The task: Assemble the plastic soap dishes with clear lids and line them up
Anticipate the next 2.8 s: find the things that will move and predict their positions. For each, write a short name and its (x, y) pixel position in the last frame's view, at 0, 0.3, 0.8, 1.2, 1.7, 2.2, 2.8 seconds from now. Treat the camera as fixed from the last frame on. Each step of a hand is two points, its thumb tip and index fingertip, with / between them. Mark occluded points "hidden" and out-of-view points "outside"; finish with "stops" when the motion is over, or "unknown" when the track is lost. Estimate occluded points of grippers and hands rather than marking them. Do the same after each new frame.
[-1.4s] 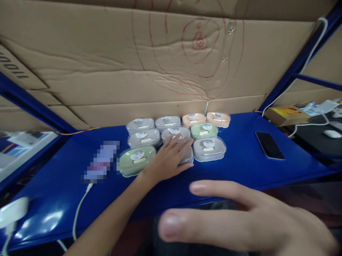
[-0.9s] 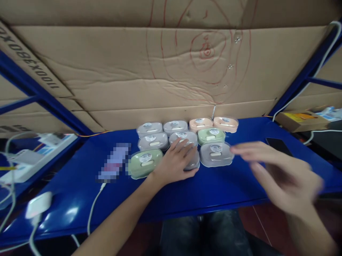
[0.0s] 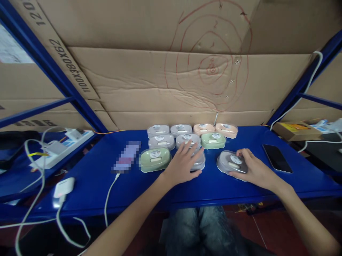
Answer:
gray soap dish with clear lid: (232, 163) (240, 161) (239, 154) (245, 154) (265, 152) (288, 156) (245, 163)
gray soap dish with clear lid: (193, 160) (210, 163) (214, 155) (211, 155) (226, 159) (244, 144) (243, 143)
left hand: (201, 171)/(204, 150) (216, 175)/(217, 155) (220, 167)/(221, 149) (217, 165)/(216, 147) (229, 181)/(231, 164) (254, 164)/(251, 146) (155, 172)/(159, 155)
right hand: (229, 172)/(236, 158) (237, 169)/(245, 157) (234, 161)/(244, 149) (240, 159)/(253, 149) (259, 159)/(277, 148) (278, 165)/(306, 154) (240, 169)/(252, 155)

